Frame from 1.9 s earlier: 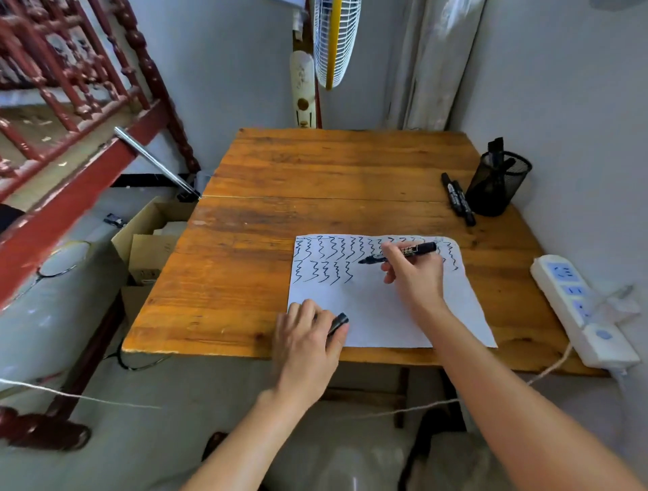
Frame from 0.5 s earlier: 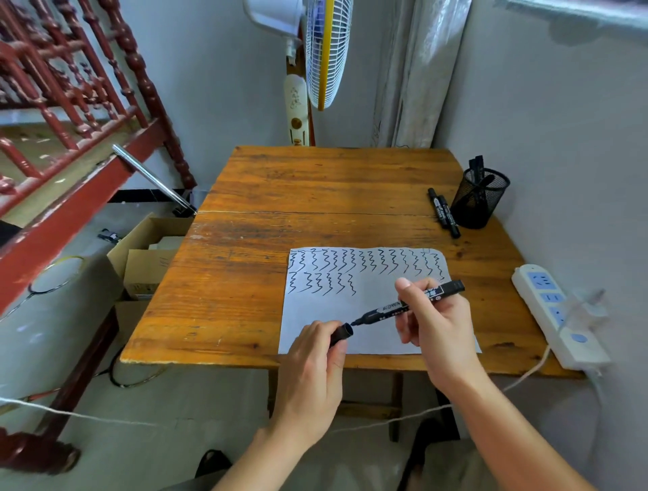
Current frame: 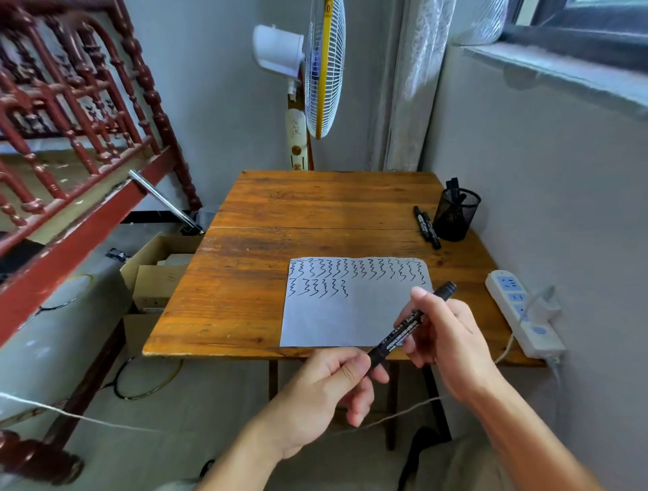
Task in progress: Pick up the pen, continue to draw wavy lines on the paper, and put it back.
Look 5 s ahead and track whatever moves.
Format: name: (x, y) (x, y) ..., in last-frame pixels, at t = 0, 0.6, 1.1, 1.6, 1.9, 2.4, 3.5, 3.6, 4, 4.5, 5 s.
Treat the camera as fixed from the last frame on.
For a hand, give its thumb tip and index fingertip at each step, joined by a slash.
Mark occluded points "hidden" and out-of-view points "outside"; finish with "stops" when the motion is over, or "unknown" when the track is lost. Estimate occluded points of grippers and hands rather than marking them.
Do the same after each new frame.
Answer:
black marker pen: (407, 327) (431, 312) (484, 186) (469, 204) stops
black marker pen: (421, 224) (421, 224) (421, 224) (421, 224) (421, 224) (418, 227) (417, 418) (423, 428) (436, 426) (438, 395) (457, 311)
left hand: (370, 355)/(385, 381) (392, 337)/(386, 323) (374, 325)/(365, 325) (371, 327)/(362, 329) (373, 327)/(364, 328) (374, 328)/(367, 329) (388, 457)/(375, 448) (395, 467)/(381, 456) (395, 471)/outside (410, 438)/(392, 461) (336, 370)/(327, 376)
right hand: (411, 285)/(400, 328) (443, 290)/(437, 301) (496, 171)/(492, 180) (475, 191)/(486, 188) (419, 227)/(423, 224) (424, 236)/(430, 240) (414, 375)/(425, 416) (404, 389)/(426, 435) (408, 386)/(432, 431) (420, 353)/(438, 395) (452, 285)/(437, 305)

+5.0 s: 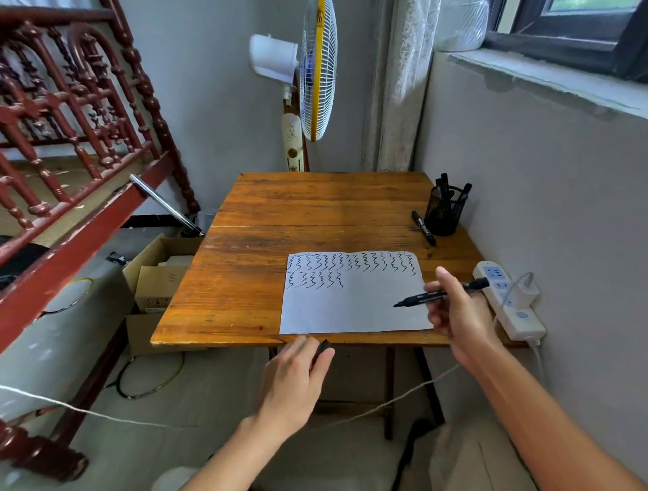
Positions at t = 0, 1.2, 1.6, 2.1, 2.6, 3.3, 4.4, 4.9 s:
black marker pen: (441, 294) (374, 270) (378, 270) (399, 285) (411, 310) (438, 271) (455, 195) (454, 202)
left hand: (332, 348)/(324, 356) (332, 315)/(323, 319) (332, 315)/(324, 318) (348, 314)/(347, 304) (374, 327)/(388, 355) (371, 322)/(362, 303) (344, 330)/(339, 320) (345, 329)/(340, 320)
right hand: (436, 270)/(423, 289) (365, 262)/(364, 271) (367, 260)/(369, 272) (398, 259)/(388, 285) (415, 286)/(392, 308) (445, 258)/(448, 253) (454, 187)/(465, 198) (423, 231)/(425, 230)

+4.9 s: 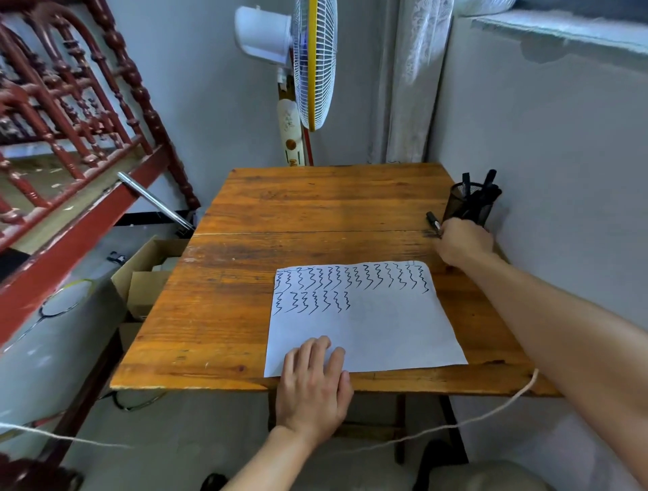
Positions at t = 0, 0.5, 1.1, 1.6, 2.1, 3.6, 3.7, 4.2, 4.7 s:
black marker pen: (437, 227) (422, 243) (400, 411) outside (436, 417) (406, 290) (394, 287) (388, 290) (393, 299)
left hand: (344, 371)/(338, 357) (353, 371)/(341, 357) (381, 471)/(357, 461) outside (393, 480)/outside (334, 352)/(324, 347) (332, 353)/(321, 351) stops
right hand: (441, 239)/(443, 237) (442, 238)/(438, 235) (441, 358)/(434, 384) (406, 485)/outside (413, 391)/(455, 443) (387, 283)/(390, 289) (377, 277)/(380, 287) (374, 281)/(377, 290) (379, 294)/(380, 299)

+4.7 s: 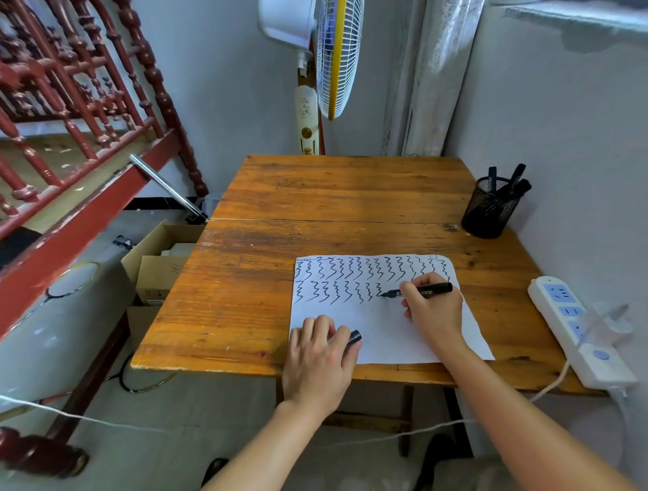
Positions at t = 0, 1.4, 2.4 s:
black marker pen: (416, 291) (477, 380) (536, 266)
left hand: (356, 341)/(342, 341) (422, 419)/(433, 404) (388, 353)/(375, 337)
right hand: (403, 285)/(404, 290) (510, 338)/(476, 356) (550, 241)/(536, 261)

